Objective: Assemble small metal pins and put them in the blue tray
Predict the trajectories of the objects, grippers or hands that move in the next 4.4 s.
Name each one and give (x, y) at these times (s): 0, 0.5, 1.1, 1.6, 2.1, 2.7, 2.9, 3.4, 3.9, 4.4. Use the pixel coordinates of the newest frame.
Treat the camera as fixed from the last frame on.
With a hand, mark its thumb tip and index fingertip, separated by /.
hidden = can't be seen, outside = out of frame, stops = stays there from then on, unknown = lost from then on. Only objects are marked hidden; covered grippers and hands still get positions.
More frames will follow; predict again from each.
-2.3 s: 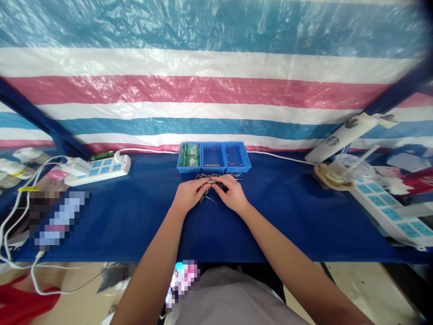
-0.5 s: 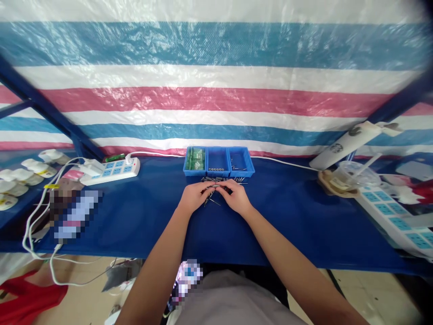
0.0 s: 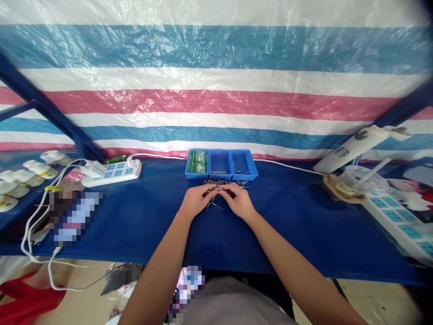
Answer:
small metal pin assembly: (218, 189) (217, 188) (218, 188) (232, 170) (226, 170) stops
right hand: (220, 190)/(217, 187) (219, 190)/(217, 186) (219, 190)/(218, 186) (234, 171)/(231, 167) (226, 168)/(226, 170) (229, 166)/(224, 166) (227, 181)/(223, 182) (234, 186)/(233, 186) (230, 185)/(229, 185) (231, 186)/(233, 182)

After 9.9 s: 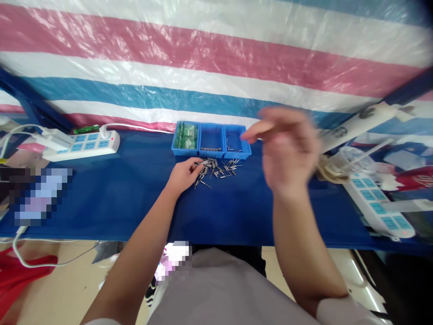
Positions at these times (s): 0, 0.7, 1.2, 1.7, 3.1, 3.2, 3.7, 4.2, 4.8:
right hand: (260, 137)/(248, 117) (209, 166)/(206, 163) (209, 167)/(206, 161) (208, 166)/(205, 162) (207, 166)/(204, 161) (207, 166)/(204, 160) (207, 169)/(206, 164) (206, 168)/(203, 164) (206, 165)/(203, 162)

